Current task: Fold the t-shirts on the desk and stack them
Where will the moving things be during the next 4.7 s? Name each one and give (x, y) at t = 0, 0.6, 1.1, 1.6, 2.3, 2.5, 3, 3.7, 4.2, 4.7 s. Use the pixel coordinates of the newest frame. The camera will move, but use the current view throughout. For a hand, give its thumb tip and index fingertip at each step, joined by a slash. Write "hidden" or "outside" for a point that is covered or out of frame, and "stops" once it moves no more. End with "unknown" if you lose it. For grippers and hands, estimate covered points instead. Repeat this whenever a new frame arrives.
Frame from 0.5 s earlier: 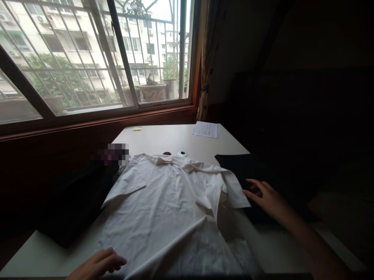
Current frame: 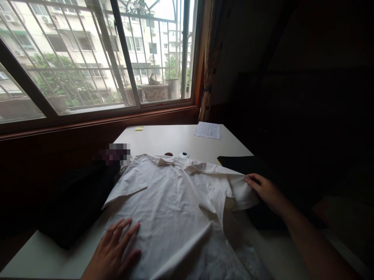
white t-shirt: (176, 212) (180, 219) (178, 220) (178, 223) (178, 215) stops
left hand: (136, 249)/(139, 226) (126, 235)/(132, 222) (141, 200)/(142, 193) (136, 191)/(142, 182) (146, 166)/(147, 168) (147, 165)/(147, 167) (157, 164)/(155, 164) (159, 169)/(161, 163) (157, 174)/(157, 163) (149, 175)/(151, 165)
right hand: (245, 179)/(244, 179) (260, 169)/(257, 168) (211, 181)/(200, 176) (195, 179)/(188, 177) (189, 158)/(189, 159) (189, 159)/(190, 159) (190, 157)/(192, 159) (188, 158)/(190, 157) (168, 177)/(163, 172) (172, 178)/(165, 173)

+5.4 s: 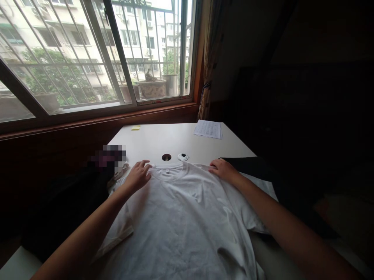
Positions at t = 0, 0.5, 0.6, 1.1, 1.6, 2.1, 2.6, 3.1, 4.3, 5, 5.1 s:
left hand: (150, 173)/(153, 168) (189, 163)/(186, 156) (187, 163)/(186, 156) (185, 162)/(186, 156) (182, 158)/(184, 151) (189, 168)/(190, 160) (206, 176)/(208, 167) (208, 175)/(208, 164) (169, 172)/(171, 163) (143, 169)/(144, 161) (146, 170)/(148, 162)
right hand: (210, 169)/(210, 168) (211, 163)/(213, 164) (212, 164)/(213, 164) (211, 164)/(209, 164) (193, 172)/(192, 161) (219, 161)/(217, 157) (249, 179)/(256, 180) (253, 167)/(251, 161) (218, 178)/(216, 167) (193, 175)/(193, 164) (182, 174)/(184, 164)

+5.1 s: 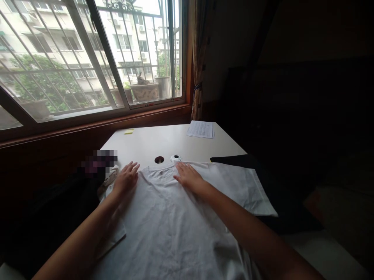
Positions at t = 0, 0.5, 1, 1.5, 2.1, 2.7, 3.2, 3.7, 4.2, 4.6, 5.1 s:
left hand: (138, 174)/(140, 166) (155, 177)/(154, 166) (148, 177)/(147, 167) (123, 224)/(129, 212) (68, 202)/(69, 200) (65, 196)/(65, 186) (147, 186)/(146, 175) (140, 178)/(137, 169) (139, 176)/(137, 167) (130, 178)/(130, 169) (148, 176)/(147, 167)
right hand: (174, 176)/(176, 166) (184, 171)/(184, 161) (185, 171)/(187, 161) (186, 171)/(187, 161) (186, 171)/(187, 162) (186, 171)/(187, 162) (186, 171)/(187, 162) (182, 170)/(184, 161) (191, 168)/(193, 159) (195, 168)/(196, 159) (180, 171)/(180, 162)

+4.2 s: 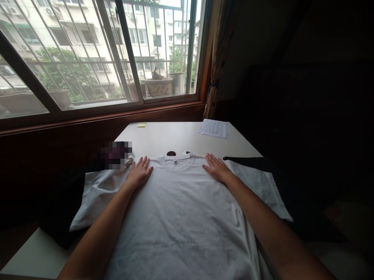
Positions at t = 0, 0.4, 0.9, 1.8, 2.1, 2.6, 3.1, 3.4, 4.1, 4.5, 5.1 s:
left hand: (152, 168)/(149, 159) (144, 168)/(143, 160) (160, 168)/(159, 160) (163, 167)/(160, 158) (163, 167)/(159, 158) (161, 168)/(158, 158) (161, 167)/(157, 158) (161, 167)/(158, 158) (156, 168)/(154, 160) (152, 167)/(150, 159) (151, 163)/(149, 155)
right hand: (203, 165)/(205, 156) (206, 165)/(208, 156) (192, 167)/(192, 158) (189, 165)/(190, 155) stops

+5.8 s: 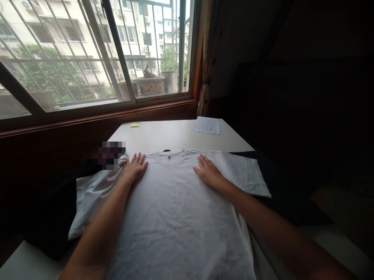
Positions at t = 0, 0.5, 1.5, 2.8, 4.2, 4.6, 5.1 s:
right hand: (195, 166)/(199, 157) (198, 174)/(201, 163) (248, 172)/(255, 163) (253, 163)/(254, 154) (232, 196)/(226, 181) (236, 199)/(230, 183) (250, 198)/(242, 185)

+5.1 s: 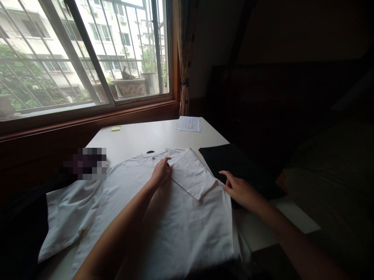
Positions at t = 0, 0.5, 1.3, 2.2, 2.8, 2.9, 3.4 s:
white t-shirt: (160, 212) (159, 212) (161, 208) (162, 204) stops
left hand: (169, 167)/(172, 159) (169, 167)/(175, 161) (200, 162)/(198, 154) (195, 157)/(196, 149) (196, 161)/(196, 152) stops
right hand: (225, 186)/(218, 175) (221, 187)/(220, 183) (206, 198)/(199, 187) stops

